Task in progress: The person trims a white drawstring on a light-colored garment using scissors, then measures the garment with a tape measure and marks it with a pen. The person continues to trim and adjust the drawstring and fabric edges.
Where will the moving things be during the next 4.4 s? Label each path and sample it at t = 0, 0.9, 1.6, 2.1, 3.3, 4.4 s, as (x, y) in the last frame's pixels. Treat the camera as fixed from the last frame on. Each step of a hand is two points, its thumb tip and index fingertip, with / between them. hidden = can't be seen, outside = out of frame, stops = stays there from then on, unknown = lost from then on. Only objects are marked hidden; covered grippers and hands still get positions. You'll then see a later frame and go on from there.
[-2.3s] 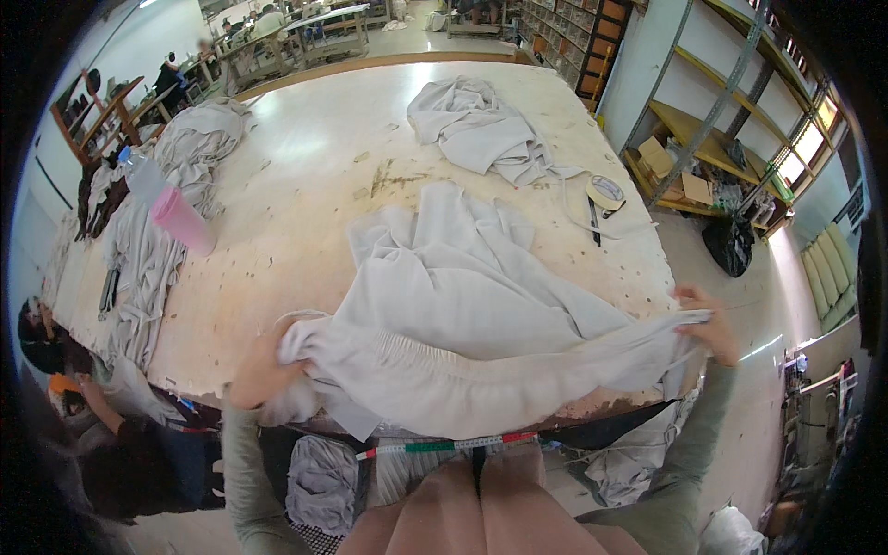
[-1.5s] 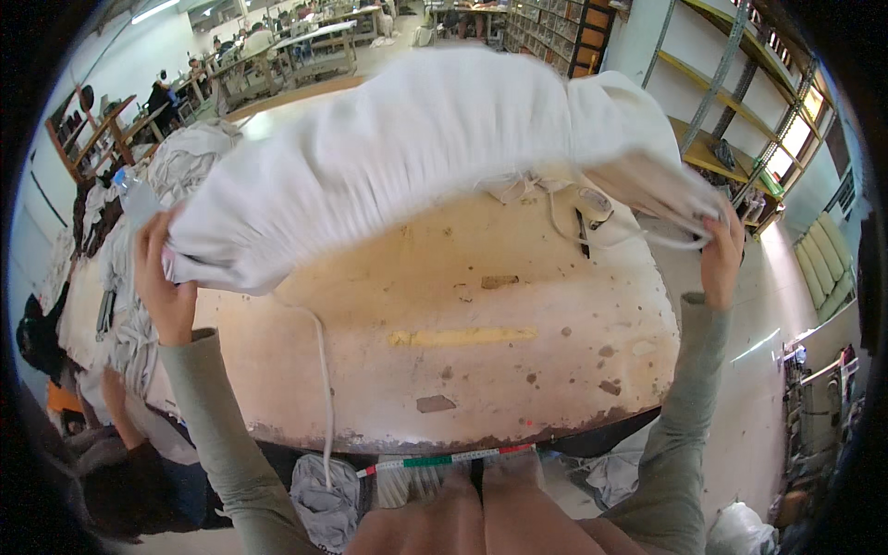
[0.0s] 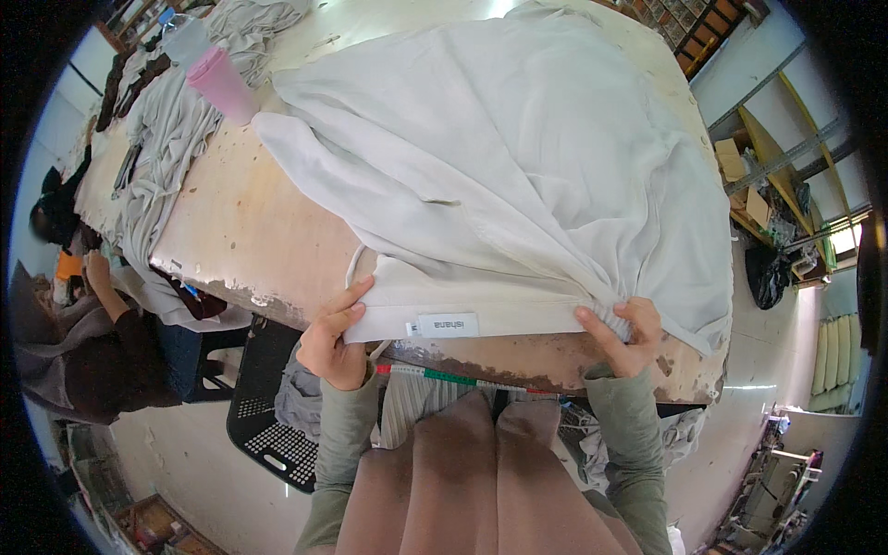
light grey garment with drawstrings: (506, 173) (505, 217) (505, 229) (506, 229) (508, 213) (517, 225)
left hand: (359, 302)/(354, 313) (369, 370)/(390, 338) (418, 346)/(419, 303) (411, 378)/(414, 353) (437, 321)/(434, 313) (453, 346)/(466, 329)
right hand: (585, 329)/(580, 312) (555, 377)/(546, 352) (462, 348)/(471, 335) (470, 376)/(468, 355) (509, 348)/(504, 330) (505, 341)/(503, 326)

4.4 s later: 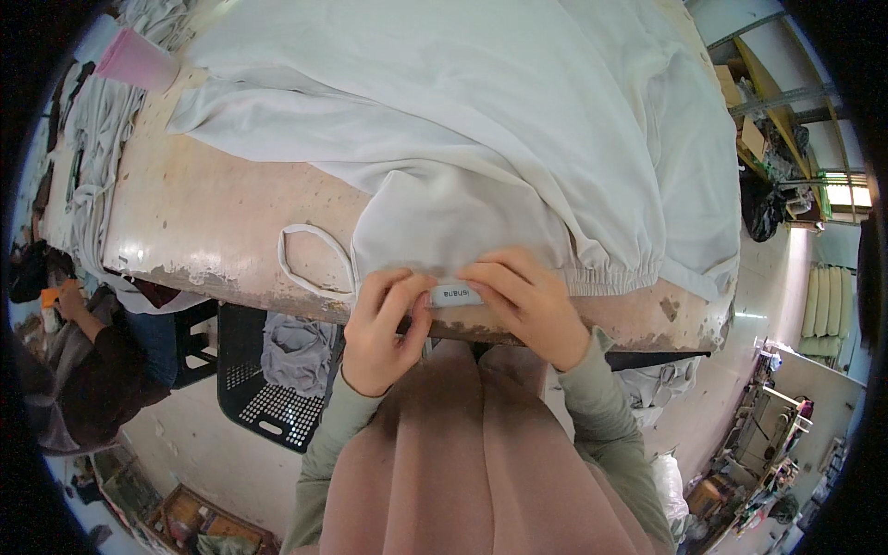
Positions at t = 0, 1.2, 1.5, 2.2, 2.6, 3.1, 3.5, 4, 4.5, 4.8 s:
light grey garment with drawstrings: (479, 139) (474, 138) (493, 133) (488, 122) (489, 120) (530, 70) (529, 43) stops
left hand: (412, 298)/(423, 277) (420, 292)/(412, 277) (433, 289)/(419, 275) (361, 274)/(361, 253) (305, 241)/(312, 226) (437, 107)/(441, 71) (375, 48)/(381, 44) (317, 39)/(339, 43) (311, 43)/(336, 46) (322, 40)/(345, 44)
right hand: (476, 285)/(471, 268) (473, 285)/(476, 270) (488, 290)/(489, 276) (571, 263)/(573, 253) (589, 275)/(584, 255) (577, 195)/(564, 171) (621, 187)/(616, 174) (651, 180)/(630, 152) (651, 148)/(612, 137) (646, 154)/(622, 153)

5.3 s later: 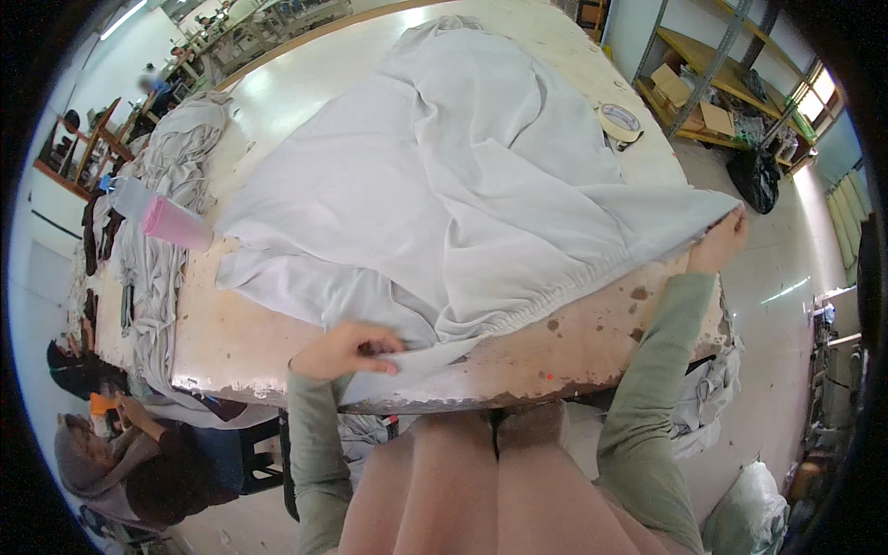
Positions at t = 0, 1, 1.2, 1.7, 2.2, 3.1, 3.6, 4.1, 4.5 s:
light grey garment with drawstrings: (444, 215) (446, 180) (451, 178) (456, 181) (448, 184) (454, 176) (448, 182) stops
left hand: (395, 366)/(399, 353) (496, 264)/(491, 241) (493, 269)/(495, 253) (487, 280)/(489, 265) (490, 308)/(482, 286) (454, 294)/(452, 263) (463, 291)/(459, 276) (465, 288)/(459, 262) (476, 292)/(472, 270)
right hand: (740, 205)/(729, 199) (525, 249)/(522, 238) (522, 267)/(517, 256) (512, 273)/(501, 243) (581, 209)/(583, 195) (640, 185)/(644, 176) (642, 186)/(644, 177) (636, 188)/(638, 179) (645, 187)/(648, 178)

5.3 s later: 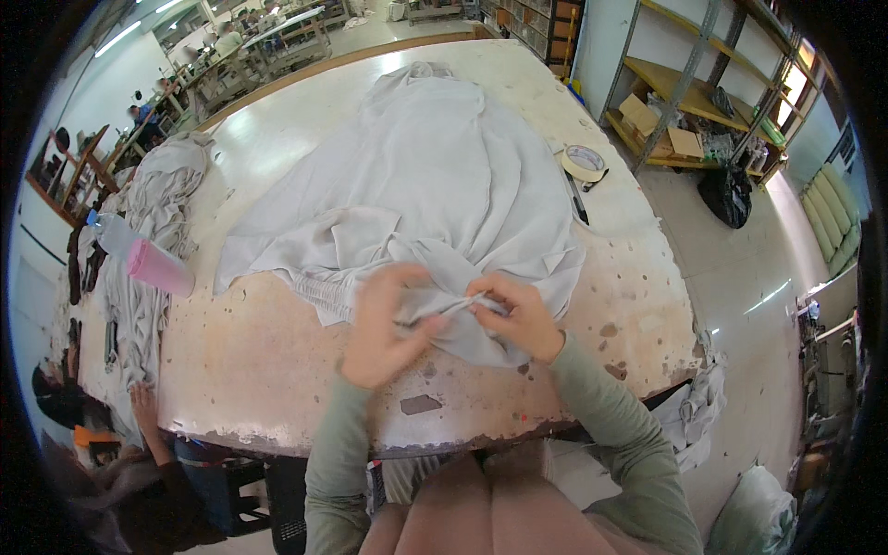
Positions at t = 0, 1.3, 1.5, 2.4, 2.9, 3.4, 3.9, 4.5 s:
light grey garment with drawstrings: (423, 215) (414, 226) (411, 220) (403, 222) (410, 222) (391, 259) (381, 297) (390, 305)
left hand: (427, 318)/(416, 277) (447, 334)/(453, 320) (360, 284)/(361, 272) (261, 276)/(264, 272) (268, 273)/(271, 270) (280, 367)/(286, 356) (347, 470)/(349, 462) (333, 502)/(336, 502)
right hand: (474, 314)/(468, 294) (486, 320)/(491, 317) (490, 328)/(488, 316) (679, 281)/(680, 303) (693, 293)/(697, 303) (474, 418)/(462, 370) (675, 288)/(670, 287) (488, 221)/(480, 213)

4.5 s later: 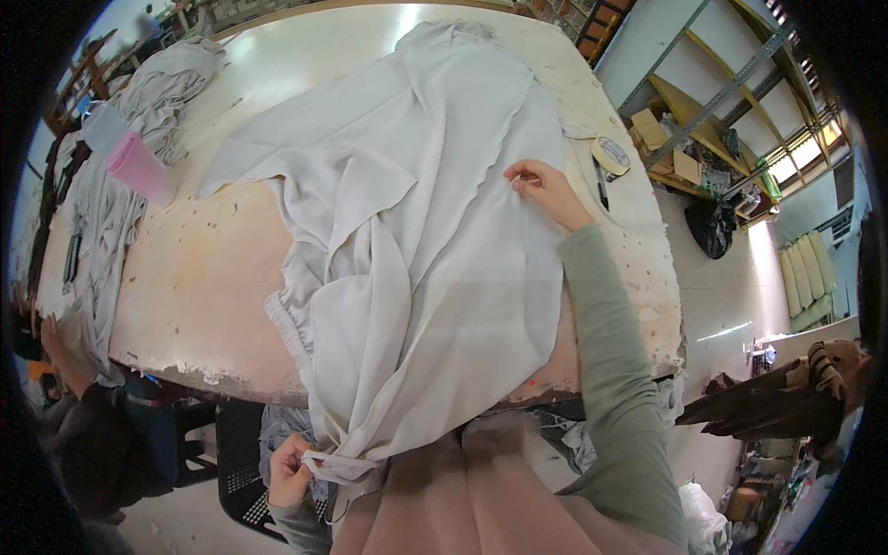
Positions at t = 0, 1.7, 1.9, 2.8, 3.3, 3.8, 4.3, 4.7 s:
light grey garment with drawstrings: (409, 243) (450, 202) (451, 197) (434, 200) (446, 197) stops
black thread snips: (612, 178) (612, 178) (612, 178) (638, 196) (547, 272) (538, 258) (527, 270) (524, 273)
left hand: (312, 461)/(311, 460) (470, 245)/(469, 250) (466, 243)/(463, 241) (476, 246)/(469, 240) (471, 274)/(476, 262) (480, 280)/(486, 262) stops
right hand: (517, 183)/(509, 173) (522, 226)/(521, 214) (614, 185)/(616, 178) (623, 219)/(624, 206) (501, 276)/(498, 251) (514, 276)/(520, 248) (512, 280)/(513, 259) (510, 283)/(511, 268)

